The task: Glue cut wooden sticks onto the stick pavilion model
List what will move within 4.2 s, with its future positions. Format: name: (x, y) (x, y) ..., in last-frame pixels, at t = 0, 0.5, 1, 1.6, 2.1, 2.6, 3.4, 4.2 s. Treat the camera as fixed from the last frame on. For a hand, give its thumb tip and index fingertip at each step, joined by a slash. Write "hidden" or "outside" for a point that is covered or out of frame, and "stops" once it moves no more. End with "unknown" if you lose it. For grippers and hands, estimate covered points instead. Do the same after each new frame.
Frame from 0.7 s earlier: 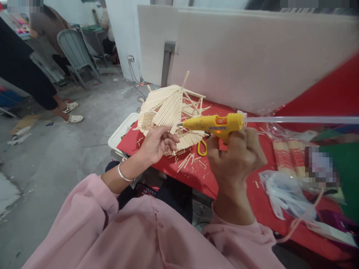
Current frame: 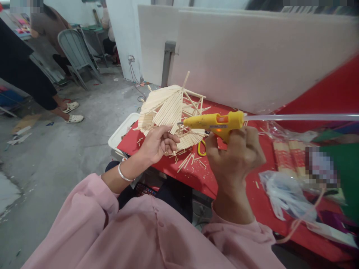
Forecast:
yellow hot glue gun: (221, 123) (219, 130) (226, 126) (224, 127) (221, 130) (237, 132) (220, 173) (222, 172)
left hand: (172, 126)/(174, 135) (173, 125)/(174, 136) (172, 127)/(174, 136) (172, 125)/(174, 136) (173, 126)/(175, 137) (165, 135)/(168, 142) (175, 157)/(173, 158) (182, 161)/(180, 165)
right hand: (215, 136)/(222, 127) (210, 140)/(218, 135) (214, 138)/(224, 130) (214, 139)/(223, 131) (213, 140)/(222, 135) (220, 143)/(230, 141) (222, 182)/(224, 179) (216, 176)/(218, 167)

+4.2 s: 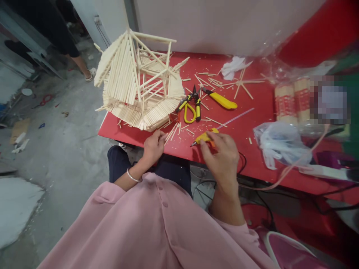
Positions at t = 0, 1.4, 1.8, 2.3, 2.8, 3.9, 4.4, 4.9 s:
yellow hot glue gun: (208, 137) (200, 136) stops
short cut wooden stick: (165, 136) (139, 103) stops
left hand: (166, 134)/(165, 139) (137, 98)/(131, 114) (141, 99)/(128, 116) (140, 99)/(126, 117) (140, 98)/(129, 117) (140, 102)/(130, 119) (137, 100)/(132, 118) (141, 102)/(130, 118)
right hand: (202, 141)/(204, 132) (143, 106)/(140, 95) (144, 105)/(139, 94) (142, 108)/(140, 95) stops

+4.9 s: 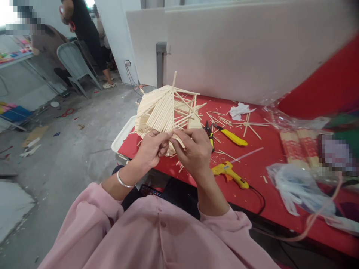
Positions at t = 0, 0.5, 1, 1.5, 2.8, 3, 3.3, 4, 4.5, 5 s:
yellow hot glue gun: (226, 169) (226, 169) (224, 163) (234, 121) (217, 119) (217, 119) (217, 118) (217, 118) (214, 120) (219, 120)
right hand: (173, 139)/(172, 129) (237, 174)/(238, 170) (230, 173)/(229, 171) (206, 137)/(229, 138) (213, 131)/(219, 117) (213, 130)/(219, 118) (212, 130)/(217, 119) (213, 130)/(217, 123) (209, 131)/(216, 121) (213, 132)/(219, 126)

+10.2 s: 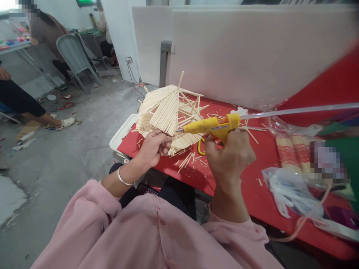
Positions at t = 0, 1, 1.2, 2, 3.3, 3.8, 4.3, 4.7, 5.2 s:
yellow hot glue gun: (219, 126) (219, 125) (218, 125) (218, 126) (216, 129) (231, 137) (229, 173) (230, 179) (226, 173)
short cut wooden stick: hidden hidden hidden hidden hidden hidden hidden (206, 162) (200, 158)
left hand: (171, 139)/(165, 139) (171, 139)/(164, 140) (171, 139)/(164, 141) (171, 139)/(165, 140) (173, 141)/(176, 138) (172, 144)/(174, 140) (176, 164)/(176, 162) (189, 167)/(186, 169) (182, 161)/(179, 162)
right hand: (212, 137)/(217, 136) (212, 136)/(217, 135) (212, 136)/(216, 135) (212, 135)/(217, 133) (213, 136)/(219, 136) (215, 140)/(224, 144) (226, 177)/(231, 177) (229, 184)/(232, 176) (200, 158)/(199, 159)

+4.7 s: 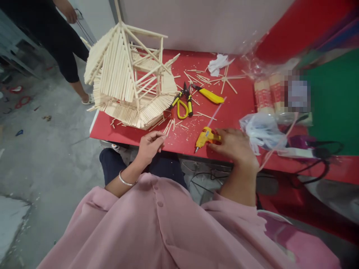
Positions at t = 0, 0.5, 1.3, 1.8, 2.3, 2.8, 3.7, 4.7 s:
yellow hot glue gun: (206, 137) (197, 132) stops
short cut wooden stick: (183, 126) (178, 123) (158, 101) (116, 99) (116, 95) stops
left hand: (167, 136)/(165, 139) (160, 131)/(158, 133) (166, 142)/(165, 147) (134, 104)/(137, 123) (131, 100)/(133, 119) (135, 101)/(132, 119) (133, 101)/(131, 117) (133, 102)/(127, 114)
right hand: (210, 141)/(213, 133) (180, 123)/(180, 125) (174, 116)/(173, 111) (144, 109)/(139, 106) (142, 107)/(137, 106) (142, 106)/(140, 104) (140, 108)/(137, 98) (139, 106)/(138, 98)

